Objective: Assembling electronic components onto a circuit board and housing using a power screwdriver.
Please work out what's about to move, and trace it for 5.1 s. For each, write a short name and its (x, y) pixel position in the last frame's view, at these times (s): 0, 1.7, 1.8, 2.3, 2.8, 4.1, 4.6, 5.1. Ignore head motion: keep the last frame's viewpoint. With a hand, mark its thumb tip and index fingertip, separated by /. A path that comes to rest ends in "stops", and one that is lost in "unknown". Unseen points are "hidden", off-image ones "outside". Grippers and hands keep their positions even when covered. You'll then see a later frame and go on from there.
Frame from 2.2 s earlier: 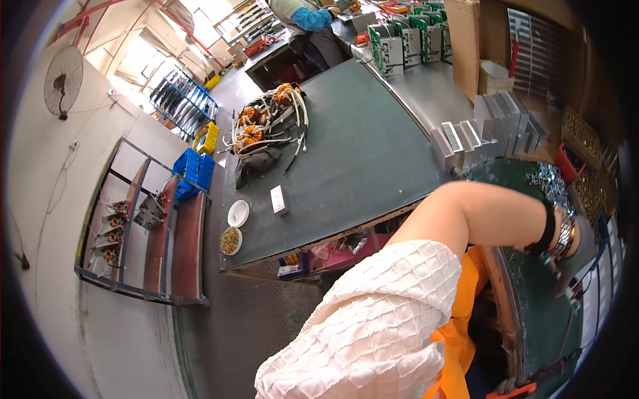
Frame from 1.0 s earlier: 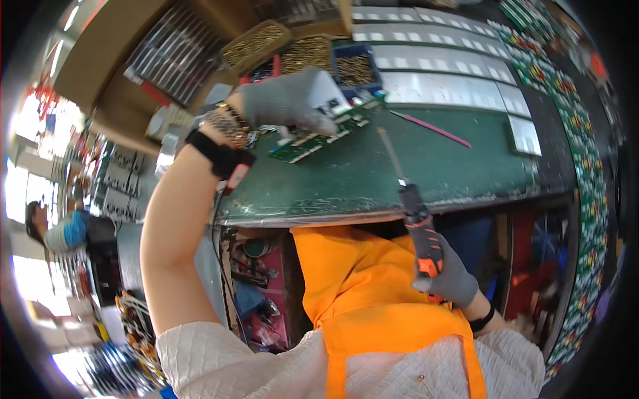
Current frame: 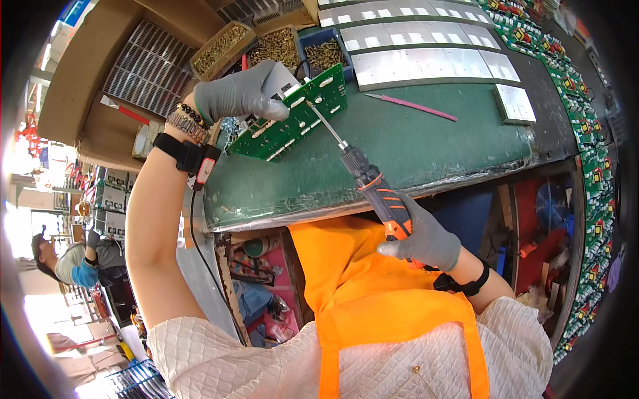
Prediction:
green circuit board with large heat sink: (288, 113) (300, 135) (300, 135) (300, 135) (300, 135) (322, 137) (306, 131) (308, 133)
black and orange power screwdriver: (382, 198) (398, 96) (400, 112) (432, 113) (433, 106) (375, 98) (396, 239) (371, 235)
brass screw: hidden hidden hidden hidden hidden hidden (307, 144) (280, 153)
left hand: (287, 120)/(285, 89) (276, 70)/(275, 62) (273, 73)/(270, 75) (293, 19)/(295, 19) outside (307, 147)/(308, 88) (295, 128)/(302, 84) (306, 124)/(310, 86)
right hand: (381, 251)/(382, 203) (387, 162)/(383, 109) (392, 166)/(388, 134) (421, 118)/(420, 112) (424, 129)/(421, 98) (382, 164)/(376, 110) (401, 297)/(399, 237) (378, 292)/(377, 232)

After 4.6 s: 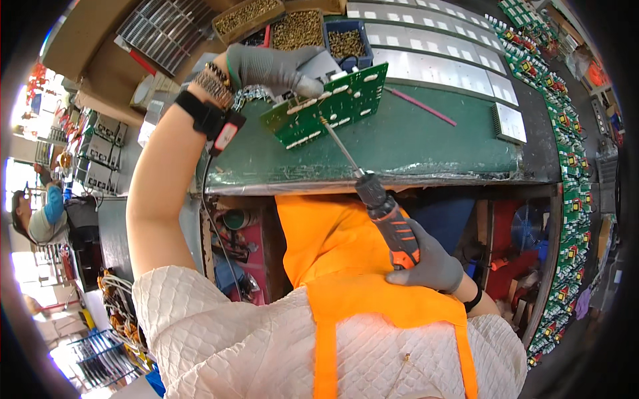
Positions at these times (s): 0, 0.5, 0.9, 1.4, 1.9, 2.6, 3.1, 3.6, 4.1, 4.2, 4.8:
black and orange power screwdriver: (390, 221) (367, 215) (372, 227) (357, 237) (377, 229) (429, 197) (406, 84) (375, 77) (371, 72) (369, 72) (375, 73)
brass screw: (321, 118) (294, 121) (297, 123) (294, 123) (300, 126) hidden hidden hidden hidden hidden hidden
left hand: (318, 97)/(326, 63) (329, 97)/(334, 67) (332, 97)/(336, 68) (331, 93)/(337, 64) (332, 102)/(336, 74) (342, 103)/(338, 68) (309, 62)/(314, 46) (291, 48)/(286, 48) outside outside outside
right hand: (390, 278)/(392, 221) (368, 270)/(371, 214) (388, 279)/(361, 239) (360, 289)/(347, 253) (380, 287)/(373, 242) (410, 263)/(409, 206) (393, 127)/(390, 99) (371, 129)/(378, 86) (371, 125)/(371, 75) (371, 124)/(371, 73) (375, 128)/(369, 78)

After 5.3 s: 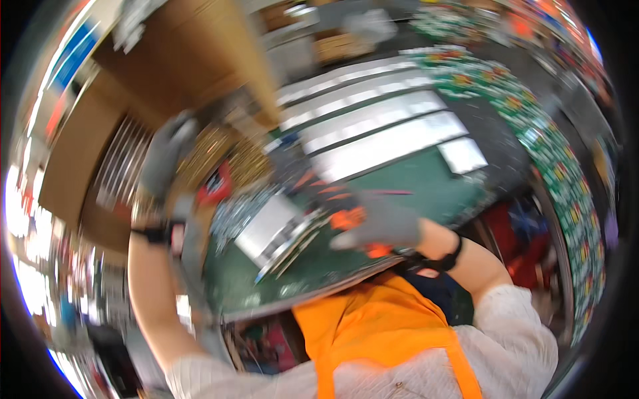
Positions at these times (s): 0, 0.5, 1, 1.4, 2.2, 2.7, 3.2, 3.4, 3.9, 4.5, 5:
black and orange power screwdriver: (319, 195) (356, 198) (366, 205) (354, 201) (347, 207) (349, 202) (354, 202) (352, 203) (350, 204) (405, 266) (400, 264)
small aluminium heat sink: hidden hidden hidden (136, 143) (301, 185) (305, 198) (307, 206) (303, 210) (311, 207) (305, 196) (306, 195)
brass screw: (254, 114) (283, 98) (303, 104) (279, 97) (274, 92) (278, 89) (295, 81) (292, 82) (297, 84) (320, 210) (314, 209)
left hand: (185, 126)/(190, 118) (159, 172)/(158, 173) (175, 172)/(172, 174) (139, 150)/(146, 151) (304, 159)/(305, 145) (312, 177)/(312, 170) (306, 187)/(309, 186) (304, 189)/(307, 185) (326, 236)/(303, 190) (304, 227)/(297, 186) (305, 227)/(296, 185)
right hand: (338, 248)/(323, 204) (362, 252)/(353, 210) (371, 262)/(362, 215) (359, 257)/(348, 217) (349, 256)/(338, 213) (352, 251)/(341, 218) (354, 255)/(341, 208) (354, 256)/(338, 208) (351, 251)/(340, 215) (420, 303)/(405, 263) (417, 299)/(400, 257)

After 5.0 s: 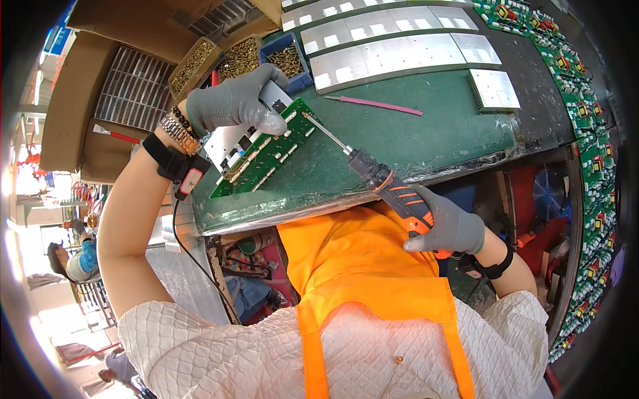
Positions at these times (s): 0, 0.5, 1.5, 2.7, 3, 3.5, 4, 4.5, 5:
green circuit board with large heat sink: (260, 150) (258, 148) (260, 151) (262, 157) (262, 157) (262, 157) (262, 157) (262, 157) (274, 140)
black and orange power screwdriver: (398, 199) (397, 194) (385, 216) (326, 134) (327, 134) (331, 135) (321, 147) (333, 149) (355, 145)
small aluminium heat sink: (276, 96) (273, 96) (277, 99) (284, 113) (284, 113) (284, 113) hidden hidden hidden
brass screw: hidden hidden hidden hidden hidden (236, 33) (216, 52) (216, 38) (260, 83)
left hand: (282, 134)/(286, 87) (287, 131)/(286, 88) (290, 132)/(288, 90) (261, 79)/(264, 68) (251, 70)/(250, 68) (225, 31)/(231, 29) (205, 39)/(217, 48) (243, 115)/(268, 66) (267, 136)/(289, 88)
right hand: (407, 249)/(403, 190) (410, 247)/(402, 191) (399, 271)/(380, 235) (355, 202)/(349, 136) (355, 201)/(349, 132) (353, 200)/(360, 127) (327, 207)/(326, 129) (333, 207)/(331, 132) (341, 205)/(346, 124)

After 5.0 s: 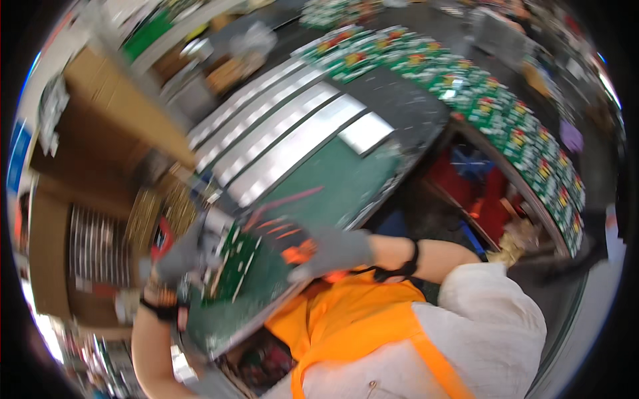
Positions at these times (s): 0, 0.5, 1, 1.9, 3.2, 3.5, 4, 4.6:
green circuit board with large heat sink: (230, 259) (222, 262) (224, 263) (225, 268) (232, 282) stops
black and orange power screwdriver: (280, 237) (323, 278) (322, 289) (331, 290) (335, 203) stops
small aluminium heat sink: hidden (210, 225) (212, 226) (215, 231) (215, 254) (215, 255) (209, 249) (209, 245)
pink-handled thin tool: (290, 199) (290, 199) (290, 199) (290, 199) (276, 165) (278, 183) (255, 234) (252, 220)
brass screw: (202, 222) (237, 240) (236, 244) hidden hidden hidden hidden hidden
left hand: (223, 258)/(223, 218) (220, 255)/(211, 216) (222, 258)/(212, 216) (232, 261)/(214, 214) (252, 303)/(193, 281) (256, 302)/(194, 280) (257, 301)/(197, 276) (251, 300)/(197, 276)
right hand: (294, 279)/(270, 226) (349, 306)/(329, 270) (354, 311)/(338, 292) (367, 309)/(345, 288) (303, 166)/(282, 158) (308, 173)/(273, 162) (228, 251)/(226, 255) (214, 252)/(240, 257)

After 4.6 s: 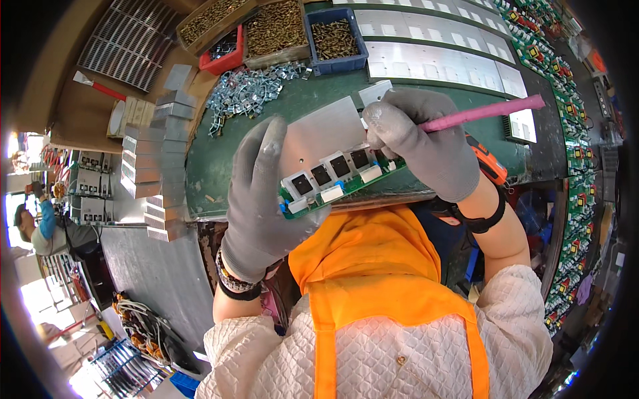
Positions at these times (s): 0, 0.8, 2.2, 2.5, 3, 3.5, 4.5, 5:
pink-handled thin tool: (461, 118) (456, 122) (453, 135) (450, 123) (437, 143) (422, 145) (424, 157) (431, 159)
right hand: (369, 108)/(374, 136) (362, 118)/(373, 139) (347, 135)/(361, 140) (345, 125)/(358, 138) (329, 148)/(345, 152) (311, 161)/(328, 159) (316, 172)/(340, 169) (326, 170)/(347, 167)

